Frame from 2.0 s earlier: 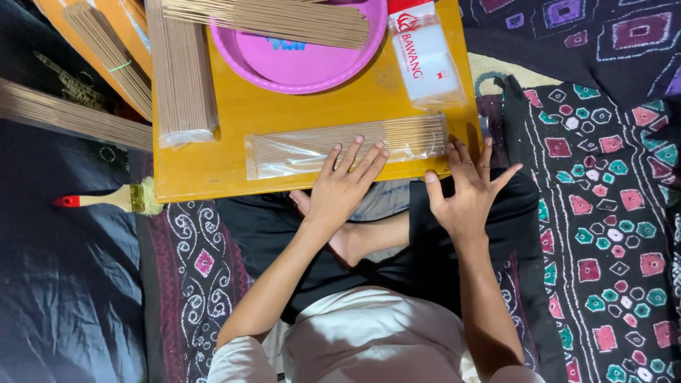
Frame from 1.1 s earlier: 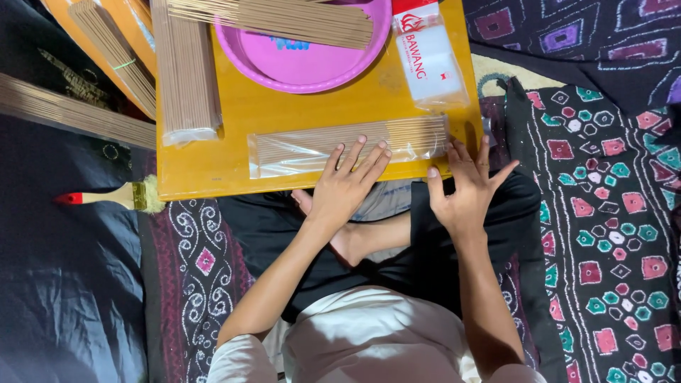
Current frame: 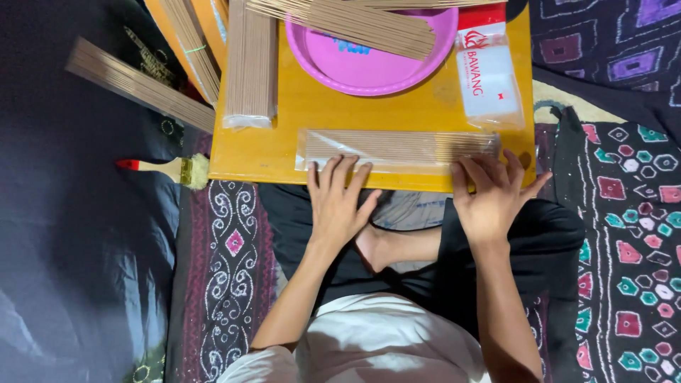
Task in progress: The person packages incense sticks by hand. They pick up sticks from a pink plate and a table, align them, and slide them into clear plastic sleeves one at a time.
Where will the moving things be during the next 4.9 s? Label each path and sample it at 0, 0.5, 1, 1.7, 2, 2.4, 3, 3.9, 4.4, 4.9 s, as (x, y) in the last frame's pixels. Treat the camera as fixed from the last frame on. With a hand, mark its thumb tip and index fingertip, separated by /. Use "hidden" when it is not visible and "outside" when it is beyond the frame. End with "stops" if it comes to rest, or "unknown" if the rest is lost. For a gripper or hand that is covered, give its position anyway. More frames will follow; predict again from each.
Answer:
thin brown incense stick: hidden hidden hidden hidden hidden hidden (303, 97) (393, 165) (382, 164) (406, 160)
left hand: (382, 191)/(371, 163) (348, 190)/(332, 160) (343, 151)/(337, 128) outside outside outside (346, 109)/(341, 104) (421, 169)/(418, 164) (428, 172)/(429, 166) (416, 162)/(420, 160)
right hand: (456, 158)/(461, 162) (454, 163)/(459, 157) (441, 105)/(437, 107) (398, 16)/(394, 23) (399, 13)/(398, 26) outside (430, 149)/(411, 142) (443, 170)/(439, 159) (435, 169)/(432, 155) (452, 163)/(444, 153)

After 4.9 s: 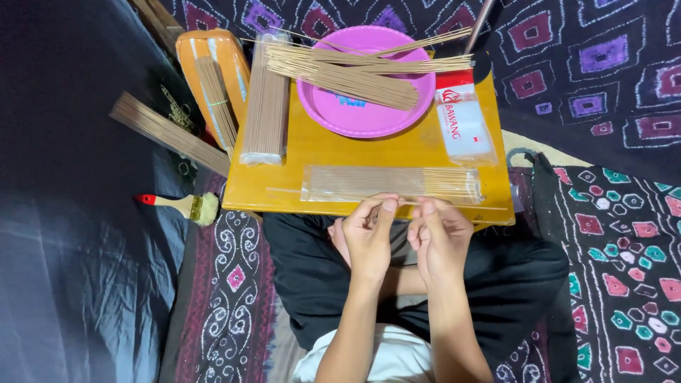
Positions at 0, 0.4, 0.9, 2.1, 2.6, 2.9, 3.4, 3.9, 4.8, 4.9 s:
thin brown incense stick: (387, 200) (395, 200) (413, 196) (468, 197) (449, 193) (452, 193) (434, 196) (405, 199) (377, 198) (388, 201)
left hand: (394, 200)/(398, 199) (387, 197)/(391, 195) (376, 193)/(383, 191) (363, 190)/(370, 190) (335, 192)/(340, 184) (343, 193)/(349, 186) (357, 191)/(363, 188) (388, 196)/(391, 193) (408, 202)/(406, 199) (396, 199)/(397, 196)
right hand: (429, 203)/(422, 195) (434, 200)/(422, 194) (444, 198)/(435, 194) (448, 194)/(441, 197) (447, 188)/(439, 188) (450, 190)/(443, 196) (457, 192)/(448, 191) (446, 198)/(434, 198) (429, 204)/(424, 198) (442, 200)/(435, 195)

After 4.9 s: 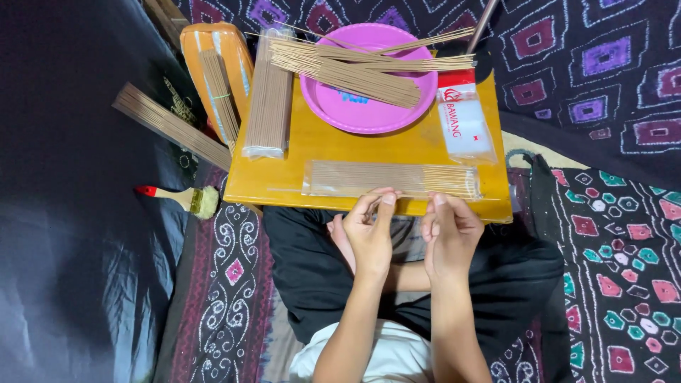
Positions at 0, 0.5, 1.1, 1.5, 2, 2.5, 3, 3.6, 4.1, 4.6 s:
thin brown incense stick: (387, 197) (416, 196) (471, 194) (466, 194) (503, 201) (582, 222) (584, 218) (574, 216) (551, 208) (544, 209)
left hand: (395, 196)/(396, 192) (391, 193)/(394, 193) (377, 190)/(380, 187) (366, 188)/(371, 189) (391, 192)/(393, 187) (432, 206)/(431, 200) (414, 198)/(418, 191) (413, 201)/(415, 195) (413, 201)/(415, 196) (414, 214)/(416, 197)
right hand: (440, 197)/(433, 192) (439, 196)/(432, 190) (460, 192)/(450, 192) (467, 189)/(456, 196) (496, 192)/(482, 197) (613, 222)/(593, 222) (616, 218)/(600, 221) (607, 214)/(592, 219) (583, 212)/(575, 207) (588, 209)/(575, 206)

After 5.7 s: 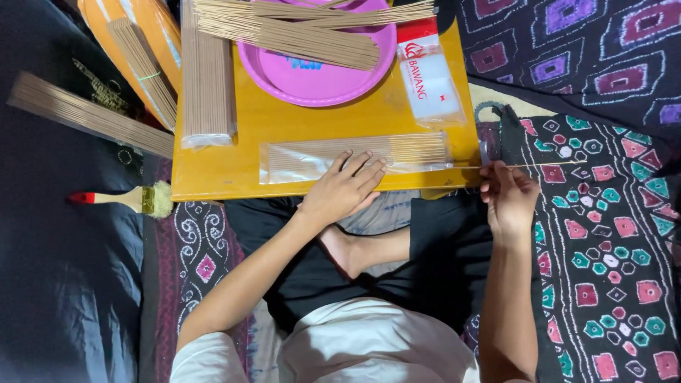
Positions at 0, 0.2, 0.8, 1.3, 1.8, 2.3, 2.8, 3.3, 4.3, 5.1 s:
thin brown incense stick: (476, 167) (474, 167) (469, 165) (461, 162) (439, 162) (419, 166) (410, 164) (389, 166) (365, 167) (356, 168)
right hand: (502, 162)/(493, 167) (498, 162)/(489, 169) (498, 158)/(490, 166) (500, 156)/(488, 158) (514, 156)/(495, 156) (491, 156)/(474, 160) (502, 157)/(484, 161) (479, 157)/(465, 159) (472, 158)/(459, 157) (454, 159)/(447, 159)

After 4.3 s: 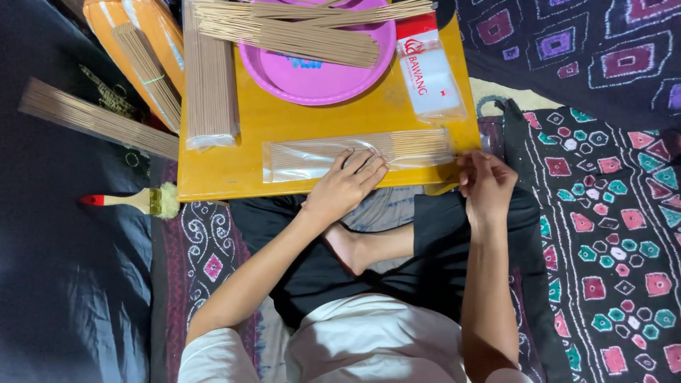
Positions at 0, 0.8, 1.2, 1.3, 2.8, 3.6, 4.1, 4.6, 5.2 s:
left hand: (376, 178)/(388, 162) (377, 178)/(387, 165) (376, 179)/(387, 164) (376, 179)/(386, 164) (376, 179)/(386, 164) (346, 189)/(340, 167) (299, 192)/(284, 175) (305, 200)/(285, 173) (327, 151)/(311, 120)
right hand: (479, 155)/(465, 153) (460, 155)/(453, 156) (463, 158)/(457, 156) (460, 161)/(455, 157) (452, 158)/(445, 158) (392, 155)/(389, 154) (392, 156)/(390, 153) (390, 154)/(391, 156) (362, 128)/(360, 122)

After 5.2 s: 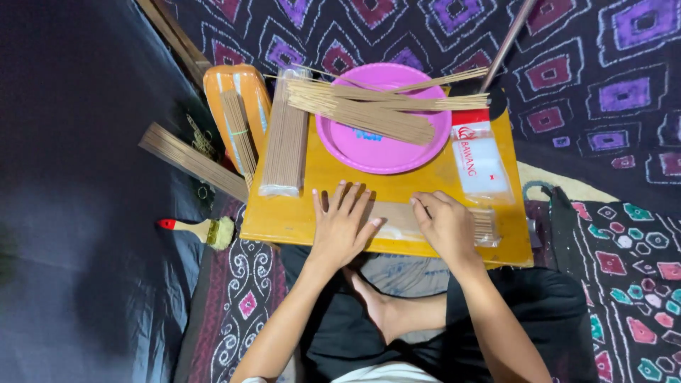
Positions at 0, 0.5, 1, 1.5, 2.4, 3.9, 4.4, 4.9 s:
thin brown incense stick: hidden hidden hidden (371, 92) (404, 247) (432, 237) (432, 239) (472, 245)
left hand: (381, 220)/(371, 190) (360, 115)/(366, 113) (358, 112)/(363, 110) (349, 84)/(348, 86) (408, 248)/(408, 245) (387, 234)/(394, 234) (382, 232)/(390, 236) (396, 240)/(401, 241)
right hand: (416, 204)/(414, 198) (401, 132)/(401, 137) (401, 129)/(402, 132) (427, 120)/(423, 111) (438, 251)/(429, 238) (456, 241)/(449, 224) (433, 256)/(433, 238) (456, 245)/(441, 238)

